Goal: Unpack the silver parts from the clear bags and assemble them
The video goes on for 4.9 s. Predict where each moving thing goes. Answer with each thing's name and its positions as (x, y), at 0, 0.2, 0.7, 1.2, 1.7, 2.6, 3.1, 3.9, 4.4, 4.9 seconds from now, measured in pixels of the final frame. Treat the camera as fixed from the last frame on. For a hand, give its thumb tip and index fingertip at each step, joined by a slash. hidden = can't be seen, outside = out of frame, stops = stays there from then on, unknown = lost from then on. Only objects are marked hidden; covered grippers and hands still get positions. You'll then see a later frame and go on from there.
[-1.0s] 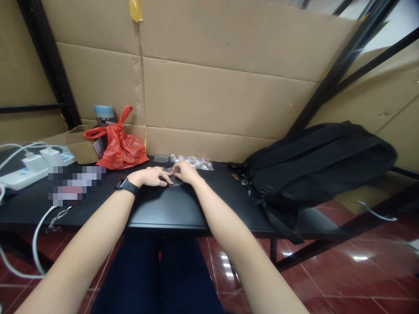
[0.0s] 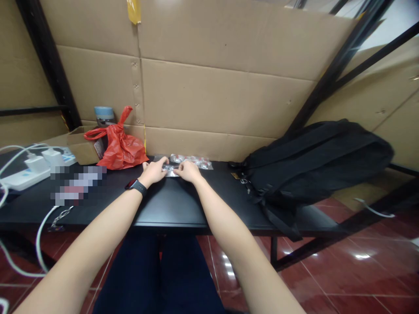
clear plastic bag: (171, 170) (170, 171) (172, 172) (171, 172) (182, 165) stops
round silver disc: hidden hidden hidden hidden hidden (189, 177) (182, 168) (175, 161) stops
small red piece: hidden hidden hidden hidden (147, 180) (158, 171) (164, 167) (170, 161) stops
left hand: (195, 173)/(197, 165) (196, 173)/(197, 171) (197, 171)/(194, 173) (197, 170)/(194, 173) (182, 178)/(181, 177) (189, 170)/(188, 172) (194, 169)/(193, 169) (199, 161)/(199, 162) stops
right hand: (203, 171)/(208, 174) (201, 173)/(202, 168) (205, 170)/(204, 166) (205, 176)/(201, 176) (213, 177)/(212, 167) (219, 182)/(216, 176) (206, 176)/(203, 167) (199, 168)/(202, 158) stops

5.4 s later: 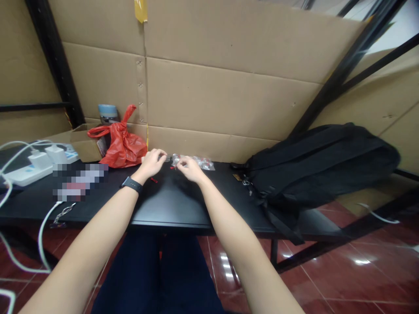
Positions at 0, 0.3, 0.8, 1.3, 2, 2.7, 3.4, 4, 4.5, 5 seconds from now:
round silver disc: (177, 164) (178, 176) (173, 177) stops
round silver disc: (190, 177) (190, 176) (191, 176) (191, 178) (178, 160) (174, 157) (173, 155) (175, 161) (169, 170) (165, 170)
small red piece: (173, 168) (180, 174) (177, 174) (177, 174) (177, 174) (177, 174) (177, 174) hidden hidden hidden
small red piece: (155, 181) (155, 181) (166, 173) (166, 169) (174, 159) (172, 157) (172, 154) (175, 164) (169, 171) hidden
left hand: (193, 158)/(195, 159) (182, 182)/(183, 179) (195, 174)/(193, 173) (195, 170)/(195, 170) (201, 161)/(200, 163) (200, 159)/(199, 160) (199, 157)/(198, 158) (204, 168)/(202, 167) (200, 174)/(199, 173) (193, 169)/(192, 170)
right hand: (206, 166)/(206, 170) (210, 170)/(209, 173) (217, 181)/(219, 174) (220, 185)/(217, 179) (206, 159)/(204, 157) (202, 165)/(205, 153) (204, 153)/(202, 159) (203, 162)/(203, 166) (200, 170)/(201, 174) (205, 177)/(204, 177)

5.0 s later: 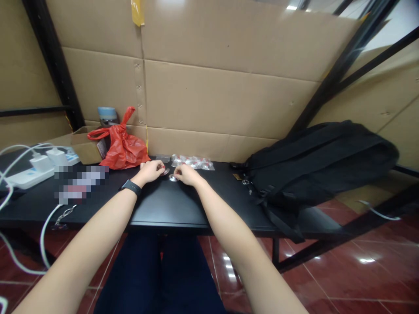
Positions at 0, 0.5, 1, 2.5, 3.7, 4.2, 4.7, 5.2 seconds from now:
clear plastic bag: (163, 160) (163, 160) (163, 160) (168, 165) (169, 168) (170, 171) (170, 171) (170, 167)
round silver disc: (174, 178) (174, 170) (178, 166) (182, 168) (177, 173) hidden hidden hidden
round silver disc: (165, 171) (169, 164) (172, 164) hidden hidden hidden hidden hidden
left hand: (193, 170)/(192, 171) (198, 167)/(196, 167) (197, 169)/(195, 167) (202, 180)/(204, 177) (200, 186)/(204, 182) (198, 186)/(201, 184) (186, 175)/(196, 171) (194, 168)/(193, 170)
right hand: (204, 177)/(204, 178) (200, 166)/(202, 167) (198, 170)/(199, 164) (205, 175)/(211, 172) (206, 177)/(206, 174) (203, 171)/(202, 169) (210, 175)/(201, 173) (204, 170)/(204, 171)

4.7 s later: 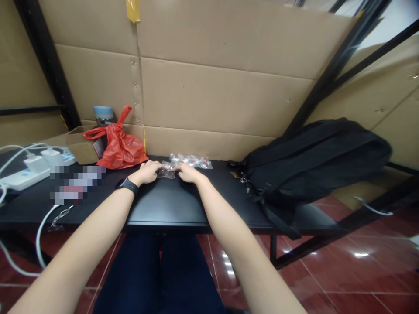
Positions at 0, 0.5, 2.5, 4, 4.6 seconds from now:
clear plastic bag: (168, 171) (168, 166) hidden (194, 167) (183, 164)
left hand: (184, 174)/(194, 170) (192, 167)/(191, 170) (193, 173)/(192, 175) (185, 181)/(183, 173) (186, 175)/(186, 169)

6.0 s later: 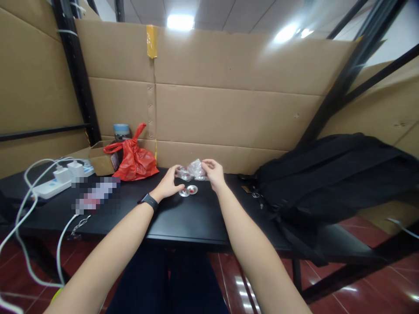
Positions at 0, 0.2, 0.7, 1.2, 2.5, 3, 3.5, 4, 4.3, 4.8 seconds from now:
clear plastic bag: (184, 174) (184, 174) (184, 174) (190, 174) (187, 172) (185, 166) (171, 167) (171, 167) (171, 167) hidden
clear plastic bag: (195, 169) (187, 175) (170, 165) (170, 169) hidden hidden hidden hidden hidden hidden
left hand: (211, 187)/(211, 168) (209, 183)/(214, 172) (202, 175)/(202, 171) (205, 179)/(205, 173) (211, 174)/(211, 170) (210, 175)/(214, 174) (204, 173)/(201, 172) (203, 173)/(201, 172) (202, 173)/(202, 171) (220, 186)/(226, 172)
right hand: (229, 163)/(230, 163) (221, 168)/(223, 167) (212, 177)/(211, 172) (219, 175)/(219, 176) (218, 174)/(220, 168) (220, 169)/(222, 166) (230, 183)/(225, 176) (228, 176)/(228, 175) (230, 168)/(229, 169) (230, 165)/(231, 163)

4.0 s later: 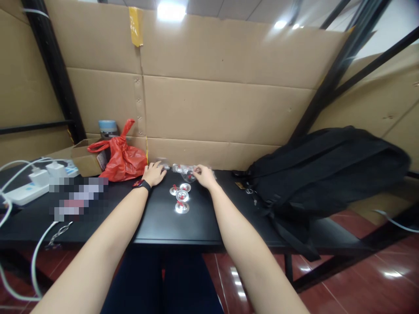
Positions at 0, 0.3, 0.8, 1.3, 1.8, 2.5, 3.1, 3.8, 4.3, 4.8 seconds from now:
clear plastic bag: (190, 172) (187, 170) (189, 168) (164, 166) (161, 163) (165, 166) (165, 166) hidden hidden hidden
clear plastic bag: hidden hidden hidden hidden hidden (205, 173) (189, 171) (189, 168) (186, 165) (164, 164)
left hand: (195, 172)/(194, 171) (194, 172)/(194, 169) (212, 185)/(219, 171) (199, 169)/(202, 169) (192, 168)/(193, 170) (197, 171)/(195, 172) (194, 172)/(194, 166) (201, 172)/(212, 164) (211, 175)/(214, 175) (192, 171)/(196, 169)
right hand: (222, 174)/(221, 173) (223, 166)/(222, 167) (223, 162)/(224, 161) (221, 165)/(223, 163) (225, 166)/(225, 165) (235, 182)/(232, 176) (219, 168)/(223, 170) (228, 159)/(228, 163) (217, 168)/(221, 161) (223, 171)/(222, 168)

